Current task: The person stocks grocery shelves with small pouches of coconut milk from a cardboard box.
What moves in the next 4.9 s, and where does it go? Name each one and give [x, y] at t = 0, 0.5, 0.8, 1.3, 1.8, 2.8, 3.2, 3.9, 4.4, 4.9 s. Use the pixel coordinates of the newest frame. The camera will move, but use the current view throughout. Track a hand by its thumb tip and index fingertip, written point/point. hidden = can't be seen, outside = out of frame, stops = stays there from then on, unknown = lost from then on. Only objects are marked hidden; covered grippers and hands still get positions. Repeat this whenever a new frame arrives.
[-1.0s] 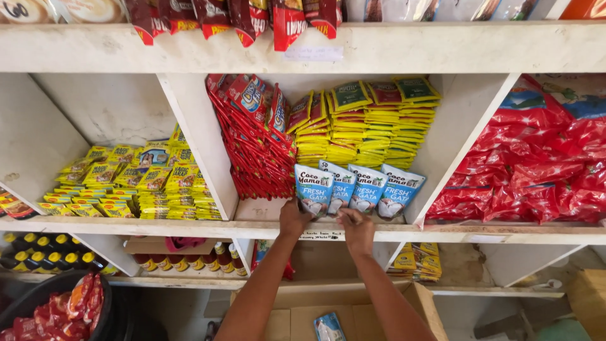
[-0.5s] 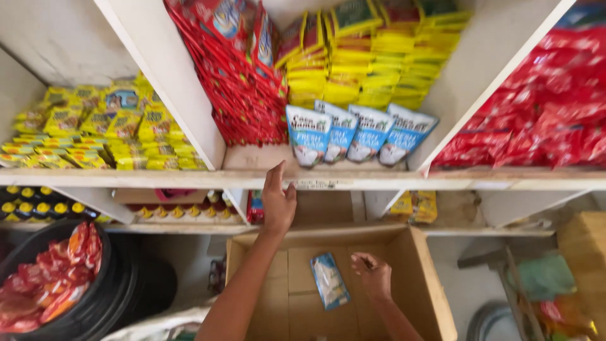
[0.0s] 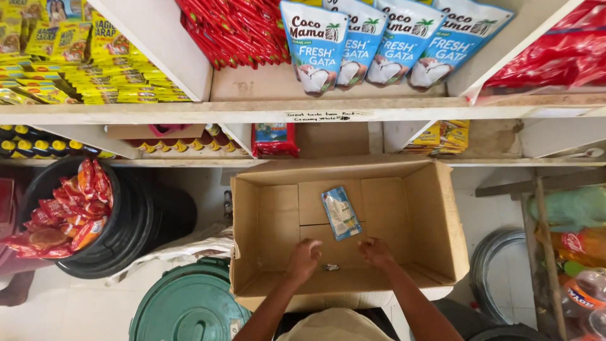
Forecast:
blue and white coconut milk pouch: [341, 213] [341, 213] [341, 211] [330, 217] [328, 262] [333, 255] [334, 244] [332, 249] [320, 231] [292, 115]
left hand: [317, 251]/[320, 242] [321, 265]/[325, 257] [326, 266]/[330, 258] [321, 269]/[326, 263] [322, 279]/[311, 245] [332, 280]/[333, 266] [333, 293]/[331, 258] [318, 270]/[324, 257] [297, 239]/[304, 238] [262, 124]/[265, 118]
right hand: [358, 239]/[359, 244] [353, 227]/[363, 223] [344, 225]/[363, 220] [337, 232]/[338, 237] [343, 251]/[341, 259] [390, 244]/[384, 258] [339, 289]/[341, 273] [343, 265]/[340, 263] [340, 241]/[336, 239] [314, 143]/[317, 141]

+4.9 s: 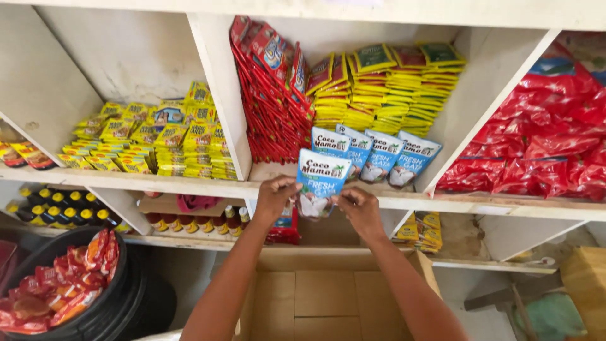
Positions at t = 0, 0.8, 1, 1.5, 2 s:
blue and white coconut milk pouch: [320, 183] [307, 156] [307, 157] [308, 155] [310, 152]
left hand: [300, 187]/[301, 185] [292, 154]/[294, 153] [292, 155]/[294, 154] [292, 156]/[294, 155] [306, 220]/[311, 220]
right hand: [335, 198]/[336, 199] [321, 166]/[319, 165] [321, 167]/[319, 167] [322, 167]/[321, 167] [336, 221]/[333, 232]

